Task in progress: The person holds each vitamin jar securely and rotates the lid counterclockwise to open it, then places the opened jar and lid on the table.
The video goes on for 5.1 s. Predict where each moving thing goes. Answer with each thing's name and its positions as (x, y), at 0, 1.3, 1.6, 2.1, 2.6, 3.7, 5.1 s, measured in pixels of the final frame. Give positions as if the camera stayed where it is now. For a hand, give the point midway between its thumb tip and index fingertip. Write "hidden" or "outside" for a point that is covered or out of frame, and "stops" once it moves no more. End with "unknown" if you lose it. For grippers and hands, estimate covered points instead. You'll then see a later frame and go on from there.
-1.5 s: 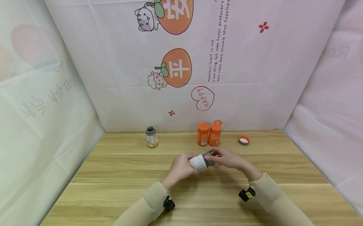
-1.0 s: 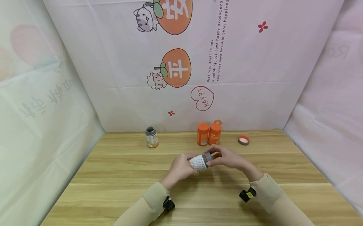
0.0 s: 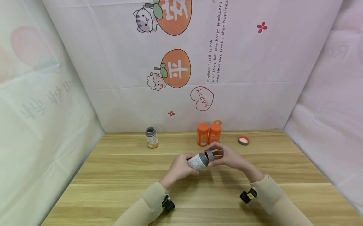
gray vitamin jar with white label: (197, 162) (195, 160) (194, 159) (191, 158) (186, 157) (174, 153) (162, 151)
gray lid with orange inside: (209, 156) (211, 155) (212, 157) (214, 157) (217, 155) (225, 153) (235, 152)
left hand: (202, 166) (201, 164) (199, 163) (196, 163) (192, 161) (180, 156) (168, 152)
right hand: (211, 157) (214, 155) (214, 156) (216, 156) (219, 155) (226, 152) (237, 150)

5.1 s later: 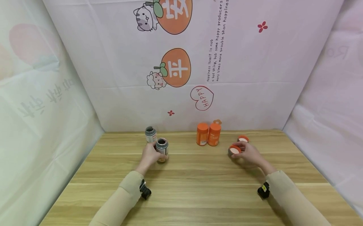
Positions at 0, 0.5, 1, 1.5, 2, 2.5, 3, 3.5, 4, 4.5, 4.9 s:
gray vitamin jar with white label: (162, 150) (158, 149) (155, 149) (153, 149) (151, 148) (149, 147) stops
gray lid with orange inside: (234, 151) (238, 151) (242, 151) (245, 149) stops
left hand: (167, 151) (164, 150) (160, 150) (158, 150) (156, 149) (155, 148) stops
right hand: (236, 149) (240, 149) (243, 149) (246, 148) (248, 148) (249, 148) (249, 148) stops

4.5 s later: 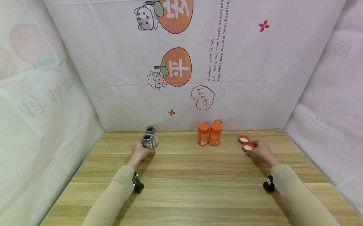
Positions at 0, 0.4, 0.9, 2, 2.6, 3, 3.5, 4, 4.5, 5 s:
left hand: (154, 147) (153, 148) (151, 151) (157, 159) (167, 158) (173, 156) (180, 153) (186, 148) (189, 146) (191, 143)
right hand: (251, 148) (253, 149) (256, 150) (254, 155) (243, 156) (237, 154) (232, 151) (229, 150) (226, 149) (224, 148)

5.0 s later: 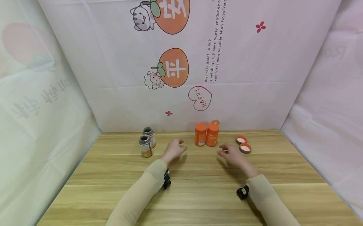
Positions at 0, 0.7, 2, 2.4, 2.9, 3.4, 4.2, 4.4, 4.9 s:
orange vitamin jar: (200, 137) (200, 137) (201, 136) (200, 136) (199, 137) (195, 138) (195, 143) (195, 144) (193, 146)
orange lid: (201, 127) (201, 127) (201, 127) (201, 127) (199, 128) (196, 129) (197, 133) (198, 134) (199, 137)
left hand: (189, 144) (197, 140) (204, 136) (205, 137) (203, 138) (200, 139) (199, 143) (199, 144) (197, 148)

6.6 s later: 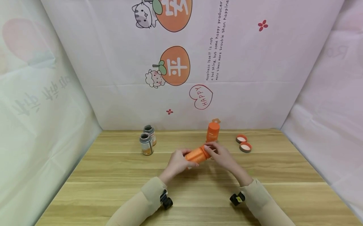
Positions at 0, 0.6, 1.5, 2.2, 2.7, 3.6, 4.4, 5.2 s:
orange vitamin jar: (196, 156) (196, 160) stops
orange lid: (206, 151) (207, 156) (208, 158) stops
left hand: (200, 159) (201, 161) (203, 165) (203, 165) (204, 167) (204, 169) (202, 165) (201, 164)
right hand: (208, 146) (206, 151) (207, 154) stops

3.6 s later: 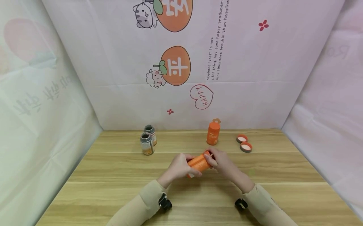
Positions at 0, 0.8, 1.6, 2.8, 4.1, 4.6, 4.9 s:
right hand: (207, 156) (210, 152) (209, 154) (212, 162) (211, 155) stops

